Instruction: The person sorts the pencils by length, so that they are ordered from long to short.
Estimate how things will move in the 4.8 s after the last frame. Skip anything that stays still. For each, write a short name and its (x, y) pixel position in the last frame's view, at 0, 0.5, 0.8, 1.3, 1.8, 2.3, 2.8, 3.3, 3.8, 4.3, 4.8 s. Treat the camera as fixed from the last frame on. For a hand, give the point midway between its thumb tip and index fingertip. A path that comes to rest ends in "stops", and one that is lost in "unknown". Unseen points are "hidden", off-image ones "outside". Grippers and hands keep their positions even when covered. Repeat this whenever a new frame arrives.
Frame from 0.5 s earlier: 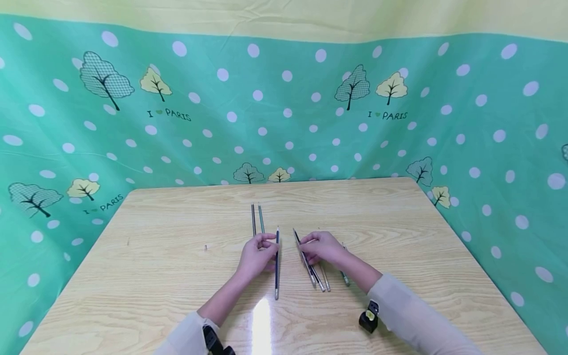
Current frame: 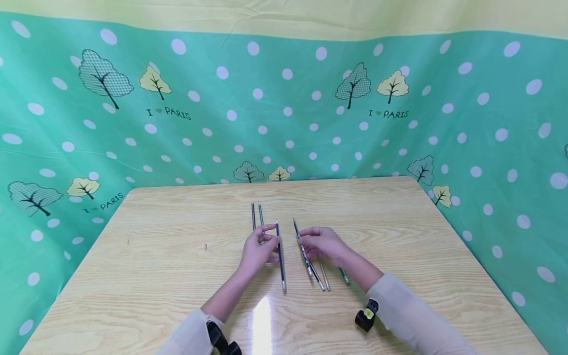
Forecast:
long blue pencil: (280, 255) (281, 252) (281, 251) (282, 249) (282, 248) (281, 245) (276, 241) (275, 236) (274, 229) (272, 225) (272, 224)
left hand: (275, 233) (274, 230) (273, 229) (275, 228) (275, 226) (274, 224) (270, 220) (268, 214) (267, 209) stops

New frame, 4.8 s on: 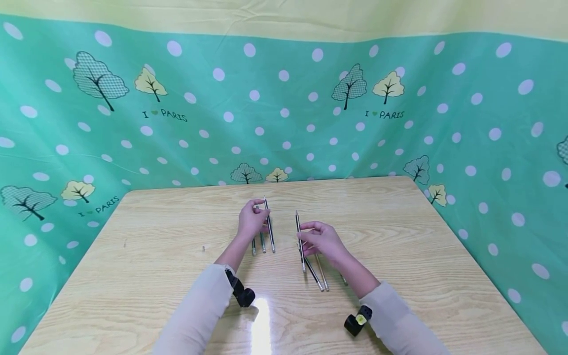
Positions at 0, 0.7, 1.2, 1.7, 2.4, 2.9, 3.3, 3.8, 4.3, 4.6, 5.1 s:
black pencil: (300, 241) (302, 241) (303, 240) (304, 240) (306, 239) (308, 238) (307, 236) (308, 233) (305, 225) (302, 223) (297, 221)
left hand: (263, 206) (263, 208) (265, 209) (266, 210) (266, 212) (266, 213) stops
right hand: (295, 233) (297, 232) (298, 232) (299, 231) (301, 231) (303, 230) (303, 229) (304, 224) (301, 218) (297, 216) (290, 212)

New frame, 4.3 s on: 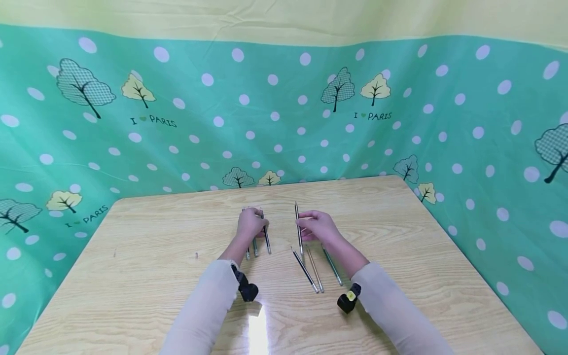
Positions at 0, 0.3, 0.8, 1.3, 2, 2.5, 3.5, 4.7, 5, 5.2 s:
black pencil: (298, 227) (295, 226) (290, 223) (287, 223) (281, 226) (279, 227) (276, 228) stops
right hand: (294, 220) (290, 218) (283, 215) (280, 216) (274, 219) (272, 220) stops

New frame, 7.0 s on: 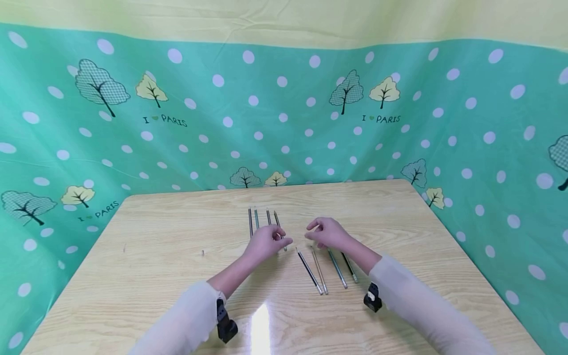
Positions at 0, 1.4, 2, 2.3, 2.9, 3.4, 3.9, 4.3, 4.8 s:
shorter dark blue pencil: (309, 271) (309, 271) (309, 271) (308, 270) (297, 269) (296, 269) (294, 268) (291, 261) (289, 254)
pale yellow pencil: (319, 270) (319, 270) (321, 270) (321, 269) (320, 267) (320, 266) (316, 263) (312, 258) (308, 252)
left hand: (285, 241) (299, 261) (301, 259) (301, 258) (296, 256) (296, 257) (293, 252) (289, 244) (285, 238)
right hand: (303, 234) (310, 254) (309, 255) (309, 256) (308, 257) (308, 257) (307, 251) (304, 245) (300, 240)

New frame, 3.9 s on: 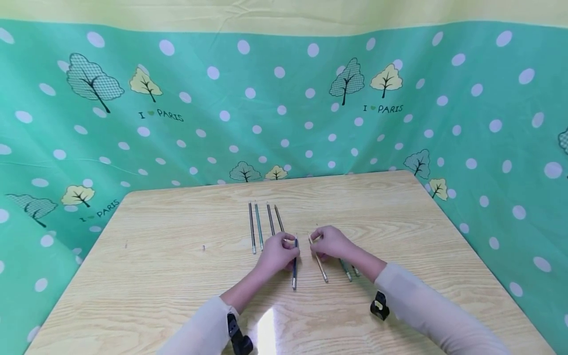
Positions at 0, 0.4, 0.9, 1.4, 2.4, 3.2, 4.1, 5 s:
shorter dark blue pencil: (296, 263) (292, 256) (290, 250) (291, 246) (294, 245) (293, 239) (292, 227) (289, 222)
pale yellow pencil: (318, 258) (313, 253) (310, 248) (307, 245) (306, 244) (308, 240) stops
left hand: (294, 247) (290, 240) (285, 234) (285, 231) (287, 230) (286, 222) (287, 212) (283, 208)
right hand: (308, 246) (305, 240) (301, 235) (299, 232) (298, 231) (300, 228) stops

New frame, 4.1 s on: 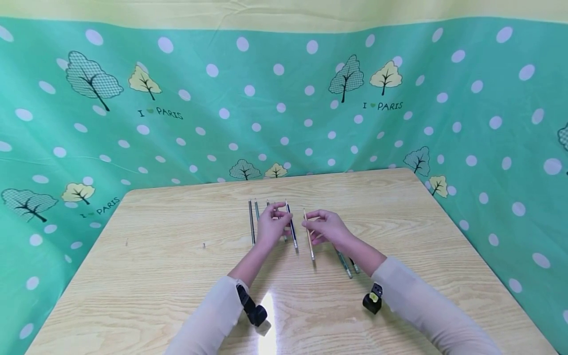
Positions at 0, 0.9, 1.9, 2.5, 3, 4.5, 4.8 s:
pale yellow pencil: (309, 235) (308, 237) (311, 235) (311, 235) (311, 234) (315, 219) (315, 218)
right hand: (301, 222) (300, 224) (303, 222) (302, 221) (304, 220) (308, 205) (307, 206)

